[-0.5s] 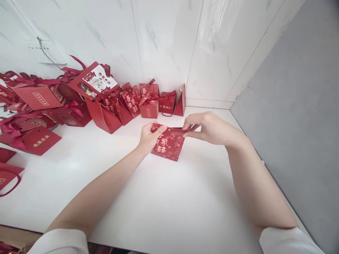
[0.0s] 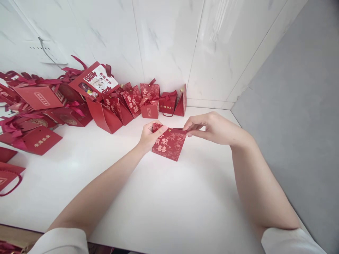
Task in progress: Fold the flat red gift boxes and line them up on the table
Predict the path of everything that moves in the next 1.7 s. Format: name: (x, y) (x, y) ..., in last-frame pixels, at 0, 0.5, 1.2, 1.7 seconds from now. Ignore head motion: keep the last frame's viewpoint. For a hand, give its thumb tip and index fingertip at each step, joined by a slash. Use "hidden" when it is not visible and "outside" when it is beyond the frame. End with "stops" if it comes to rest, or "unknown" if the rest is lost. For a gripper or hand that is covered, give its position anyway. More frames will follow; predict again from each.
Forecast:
left hand: (167, 127)/(162, 131) (168, 132)/(166, 133) (169, 133)/(167, 133) (172, 137)/(171, 135)
right hand: (191, 134)/(185, 135) (192, 135)/(185, 135) (189, 129)/(186, 131) (178, 122)/(176, 114)

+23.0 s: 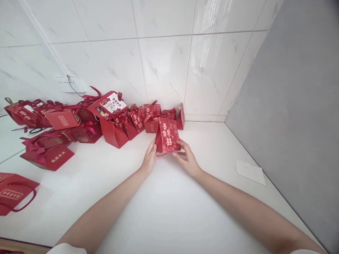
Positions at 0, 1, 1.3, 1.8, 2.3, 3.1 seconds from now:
red floral gift box with gold characters: (167, 136) (170, 141) (171, 141) (171, 141) (175, 154) (153, 137)
left hand: (156, 144)/(160, 138) (157, 145)/(166, 143) (159, 146)/(167, 144) (162, 147)/(165, 143) (173, 160)/(170, 148) (148, 149)/(141, 139)
right hand: (174, 155)/(176, 142) (183, 146)/(180, 149) (185, 146)/(181, 149) (183, 147)/(181, 147) (182, 146)/(177, 141) (186, 156)/(184, 151)

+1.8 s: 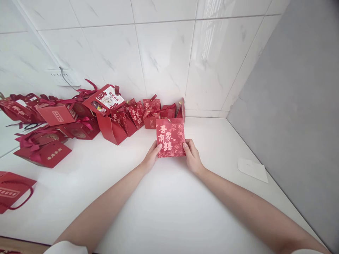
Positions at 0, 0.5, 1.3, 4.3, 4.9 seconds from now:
red floral gift box with gold characters: (171, 138) (175, 151) (152, 134) hidden hidden
left hand: (161, 144)/(164, 139) (173, 157)/(170, 145) (146, 146)/(140, 136) outside (159, 142)/(158, 134)
right hand: (183, 144)/(181, 144) (182, 143)/(178, 138) (187, 153)/(184, 148) (183, 158)/(182, 158) (181, 142)/(178, 138)

